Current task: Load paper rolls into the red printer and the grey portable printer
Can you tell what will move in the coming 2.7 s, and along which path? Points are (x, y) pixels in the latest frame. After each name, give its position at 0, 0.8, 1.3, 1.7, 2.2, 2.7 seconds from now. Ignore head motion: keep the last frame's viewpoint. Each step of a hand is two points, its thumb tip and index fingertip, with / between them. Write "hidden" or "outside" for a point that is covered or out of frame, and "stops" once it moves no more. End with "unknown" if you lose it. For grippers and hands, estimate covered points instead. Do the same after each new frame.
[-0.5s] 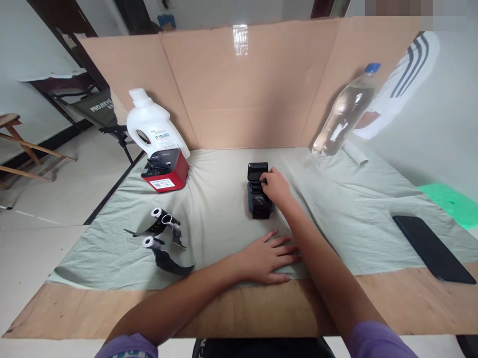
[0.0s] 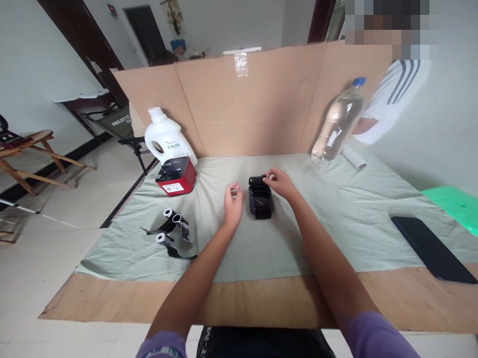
dark grey portable printer: (260, 199) (260, 199) (259, 201) (270, 190) (340, 175) (344, 175)
left hand: (240, 192)/(240, 187) (255, 194)/(252, 184) (243, 183)/(251, 184) (250, 192)/(256, 192) (252, 191)/(258, 196) (254, 191)/(260, 195)
right hand: (264, 180)/(267, 180) (269, 194)/(264, 185) (251, 198)/(262, 180) (267, 196)/(276, 176) (334, 176)/(344, 165) (309, 186)/(325, 166)

